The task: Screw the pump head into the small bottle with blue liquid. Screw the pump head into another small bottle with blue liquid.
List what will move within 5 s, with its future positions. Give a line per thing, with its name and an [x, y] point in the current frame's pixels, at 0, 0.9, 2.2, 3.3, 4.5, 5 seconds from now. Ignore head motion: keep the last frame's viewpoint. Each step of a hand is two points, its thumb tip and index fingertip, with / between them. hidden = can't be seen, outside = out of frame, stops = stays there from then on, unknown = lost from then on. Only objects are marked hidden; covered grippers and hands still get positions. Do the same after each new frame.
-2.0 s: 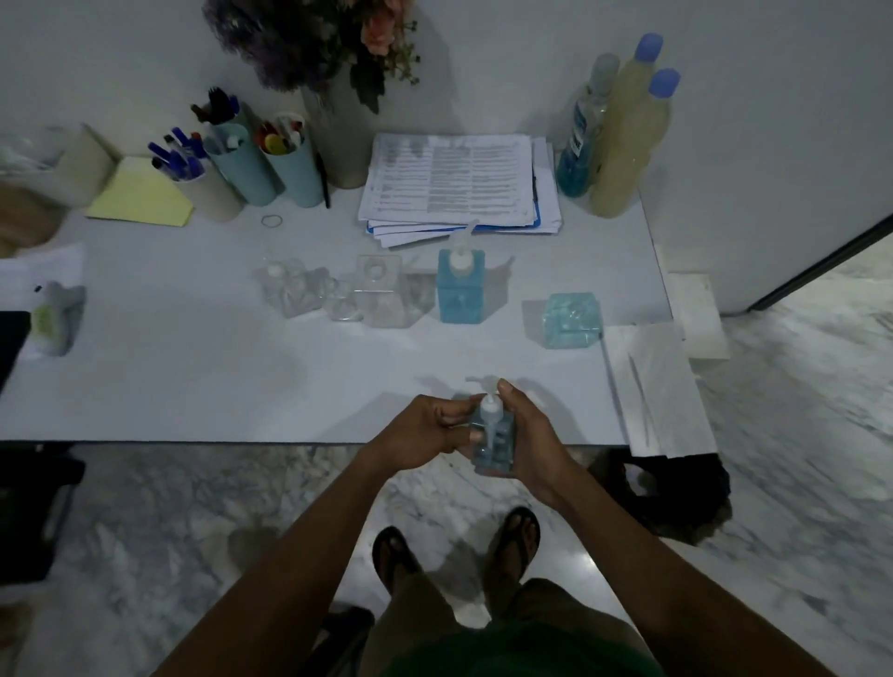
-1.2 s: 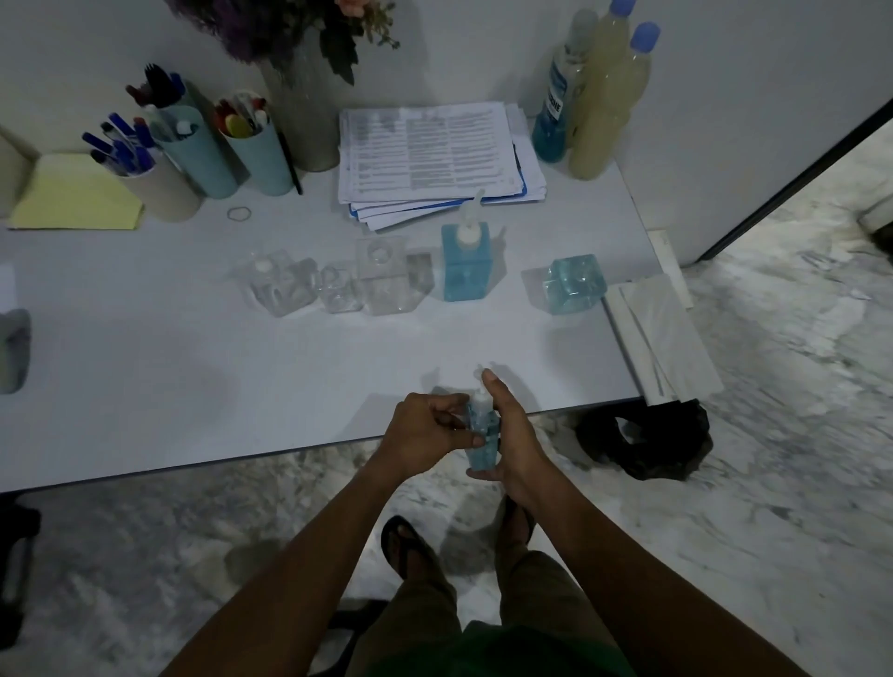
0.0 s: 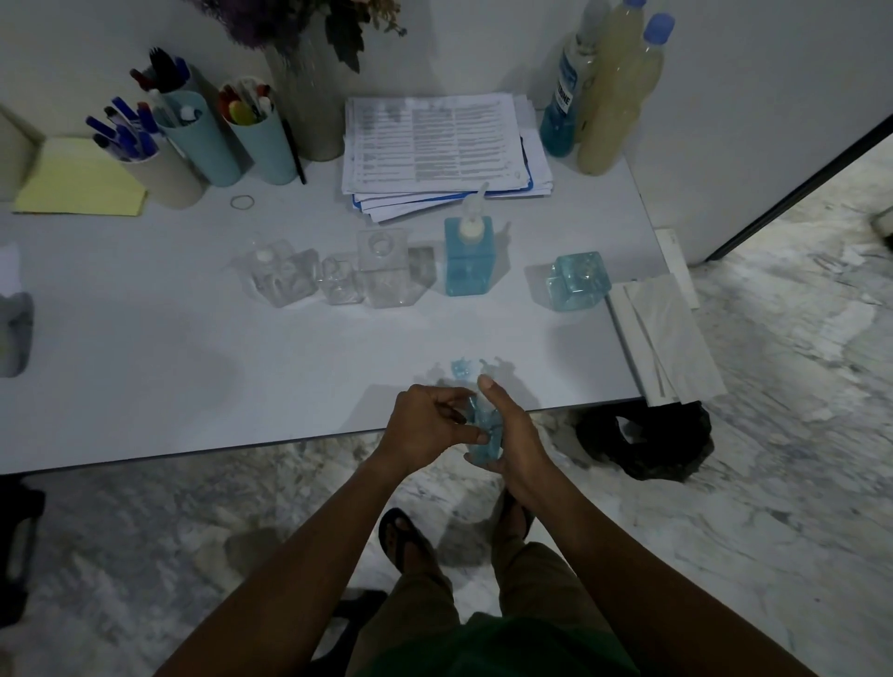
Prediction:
small pump bottle with blue liquid: [484, 430] [530, 289] [522, 268] stops
square bottle with pale blue liquid: [579, 281] hidden [585, 300] [535, 326] [526, 321] [526, 321]
empty clear square bottle: [280, 275] [280, 275] [280, 275] [280, 275] [280, 275] [260, 275]
left hand: [488, 441]/[480, 401] [517, 307]/[510, 285] [570, 337]/[537, 299] [546, 353]/[524, 313] [288, 314]/[258, 314] [271, 291]/[253, 252]
right hand: [477, 380]/[461, 395] [531, 291]/[539, 277] [583, 326]/[581, 286] [538, 354]/[531, 317] [288, 268]/[292, 247] [263, 265]/[267, 255]

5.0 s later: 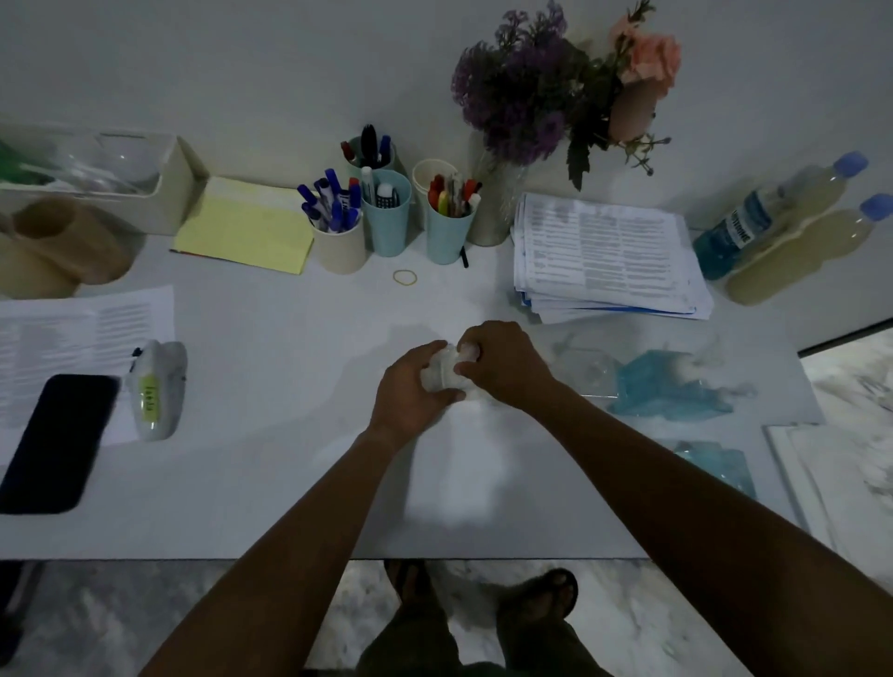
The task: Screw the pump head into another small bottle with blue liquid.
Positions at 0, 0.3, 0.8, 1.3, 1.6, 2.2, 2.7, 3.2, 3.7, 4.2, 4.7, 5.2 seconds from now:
white pump head: [465, 353] [460, 356] [462, 357] [461, 357] [460, 358] [578, 323] [891, 414] [848, 456] [763, 470] [764, 475] [759, 478] [752, 476]
empty clear square bottle: [444, 371] [441, 372] [440, 370] [441, 370] [440, 370] [460, 368] [462, 377] stops
left hand: [466, 397]/[445, 349] [462, 397]/[446, 343] [461, 397]/[448, 345] [462, 397]/[447, 346] [462, 397]/[448, 344] [481, 394]/[455, 327] [754, 498]/[727, 447] [748, 512]/[709, 449] [747, 509]/[704, 449] [743, 509]/[702, 448] [741, 506]/[698, 448] [752, 509]/[711, 455]
right hand: [463, 369]/[465, 357] [452, 382]/[452, 349] [449, 376]/[466, 349] [452, 363]/[468, 346] [451, 376]/[458, 342] [551, 344]/[560, 317] [855, 435]/[856, 408] [833, 479]/[818, 447] [758, 488]/[743, 461] [750, 487]/[785, 476] [744, 486]/[772, 472] [748, 489]/[747, 458]

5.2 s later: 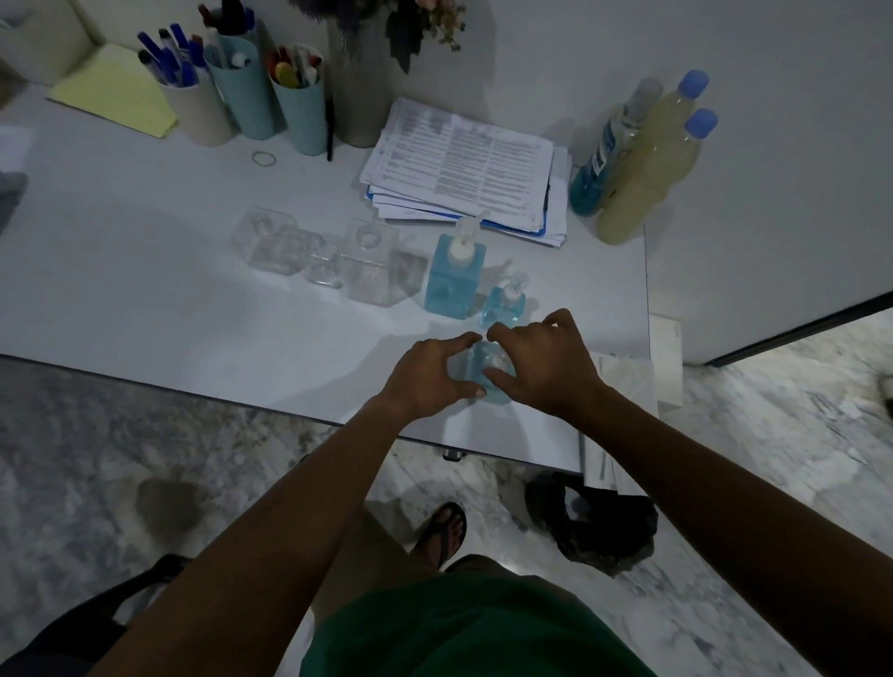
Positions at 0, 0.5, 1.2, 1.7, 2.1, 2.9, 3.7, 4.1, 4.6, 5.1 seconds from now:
square bottle with pale blue liquid: [487, 373] [491, 372] [493, 373] [494, 373] [493, 373] [493, 372] [495, 373] [501, 390] [474, 443] [451, 465]
white pump head: [500, 359] [502, 360] [501, 359] [502, 358] [501, 359] [501, 357] [501, 358] [509, 367] [491, 411] [462, 433]
left hand: [493, 389]/[480, 343] [490, 390]/[480, 337] [491, 392]/[478, 338] [490, 391]/[479, 338] [491, 392]/[481, 339] [491, 392]/[483, 339] [491, 394]/[483, 342] [490, 421]/[475, 372] [464, 470]/[464, 415] [440, 498]/[440, 439]
right hand: [488, 367]/[504, 344] [491, 369]/[514, 355] [502, 380]/[502, 348] [500, 382]/[497, 351] [492, 376]/[502, 350] [491, 370]/[511, 360] [488, 380]/[501, 350] [487, 409]/[509, 370] [504, 404]/[491, 408] [471, 407]/[436, 432]

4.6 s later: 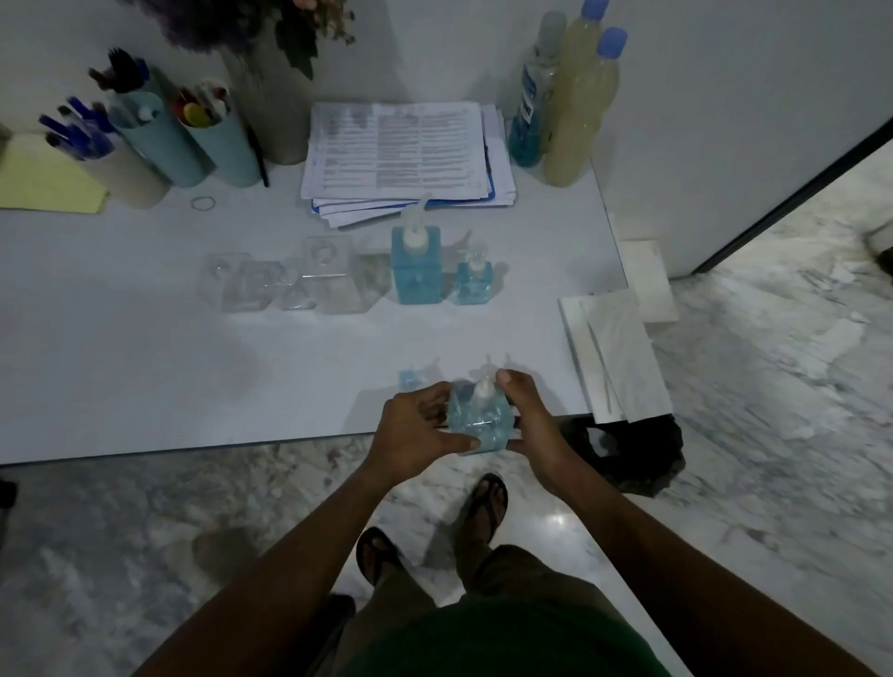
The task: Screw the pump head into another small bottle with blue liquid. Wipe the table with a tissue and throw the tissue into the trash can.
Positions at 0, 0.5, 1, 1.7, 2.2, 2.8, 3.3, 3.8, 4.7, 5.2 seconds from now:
square bottle with pale blue liquid: [480, 416] [464, 443] [463, 442] [465, 433] [470, 441] [476, 443] [476, 442] [505, 376] [525, 274] [525, 276]
white pump head: [486, 382] [463, 411] [461, 410] [463, 397] [467, 406] [475, 407] [475, 407] [517, 348] [533, 257] [530, 261]
left hand: [477, 444]/[463, 394] [460, 476]/[447, 423] [459, 472]/[448, 428] [463, 464]/[448, 417] [469, 468]/[450, 424] [477, 474]/[462, 431] [479, 472]/[460, 425] [527, 410]/[495, 378] [510, 293]/[505, 288] [514, 299]/[506, 292]
right hand: [495, 373]/[487, 380] [465, 385]/[441, 417] [456, 389]/[446, 418] [458, 380]/[442, 420] [457, 389]/[444, 426] [473, 387]/[451, 427] [477, 384]/[451, 424] [488, 381]/[508, 359] [532, 298]/[529, 255] [527, 299]/[534, 243]

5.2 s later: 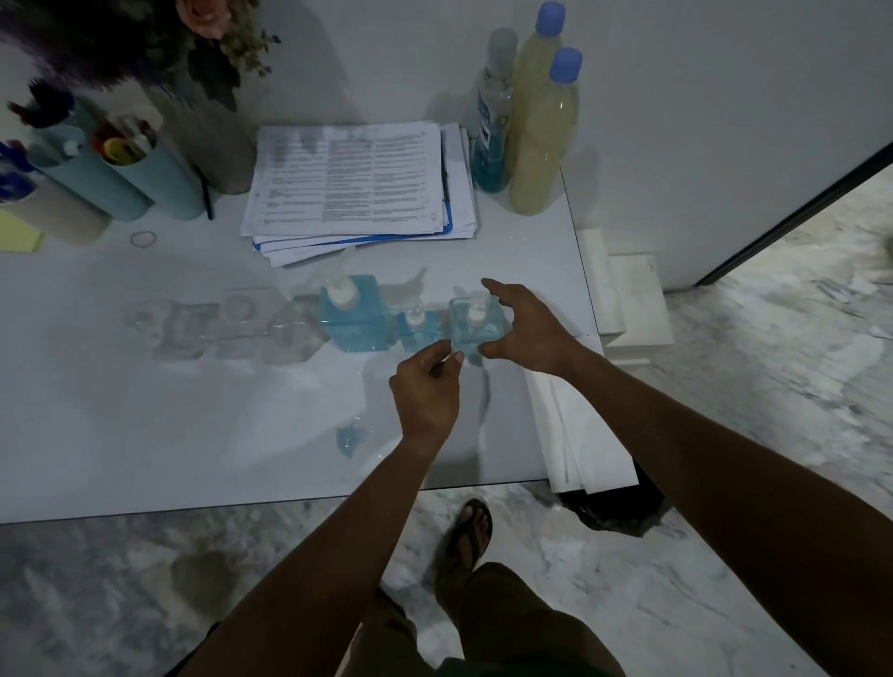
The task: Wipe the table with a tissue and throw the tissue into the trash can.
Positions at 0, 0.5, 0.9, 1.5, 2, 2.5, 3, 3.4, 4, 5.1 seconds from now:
white tissue: [589, 436] [589, 436] [589, 436] [576, 414] [589, 406] [608, 403] [594, 408] [574, 407] [571, 406] [591, 408]
left hand: [457, 355]/[451, 345] [468, 432]/[472, 411] [521, 460]/[527, 435] [553, 458]/[540, 411] [551, 447]/[545, 399] [539, 431]/[534, 390] [564, 440]/[554, 396] [558, 449]/[546, 401] [561, 455]/[542, 405] [557, 470]/[555, 416]
right hand: [475, 352]/[487, 287] [523, 398]/[534, 375] [565, 459]/[585, 444] [621, 417]/[609, 425] [590, 421]/[595, 413] [573, 419]/[577, 417] [628, 401]/[629, 408] [600, 428]/[601, 424] [589, 421]/[591, 417] [578, 390]/[596, 403]

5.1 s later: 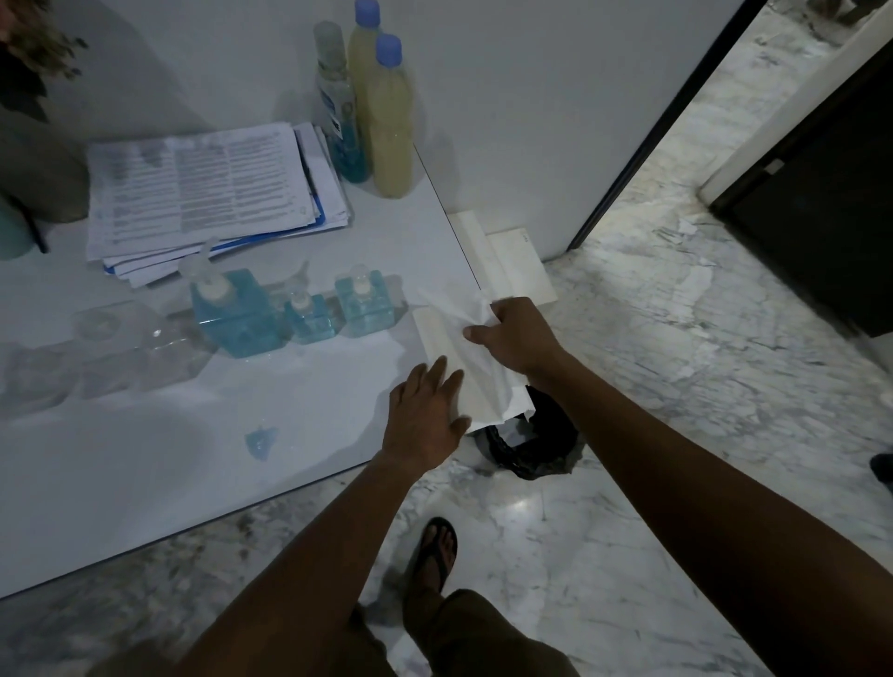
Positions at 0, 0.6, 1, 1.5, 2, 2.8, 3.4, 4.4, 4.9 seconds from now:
white tissue: [477, 342] [528, 280] [495, 356] [487, 332] [247, 417] [243, 399] [242, 442] [324, 457] [315, 402]
left hand: [468, 412]/[456, 366] [466, 416]/[452, 365] [463, 418]/[454, 366] [452, 400]/[432, 356] [234, 437]/[232, 407] [222, 422]/[232, 382] [228, 472]/[237, 445] [300, 463]/[309, 456] [271, 394]/[277, 376]
right hand: [465, 331]/[483, 339] [515, 265]/[547, 213] [517, 350]/[512, 331] [497, 344]/[485, 328] [285, 411]/[259, 407] [278, 399]/[264, 383] [270, 447]/[264, 421] [349, 448]/[332, 444] [351, 373]/[345, 364]

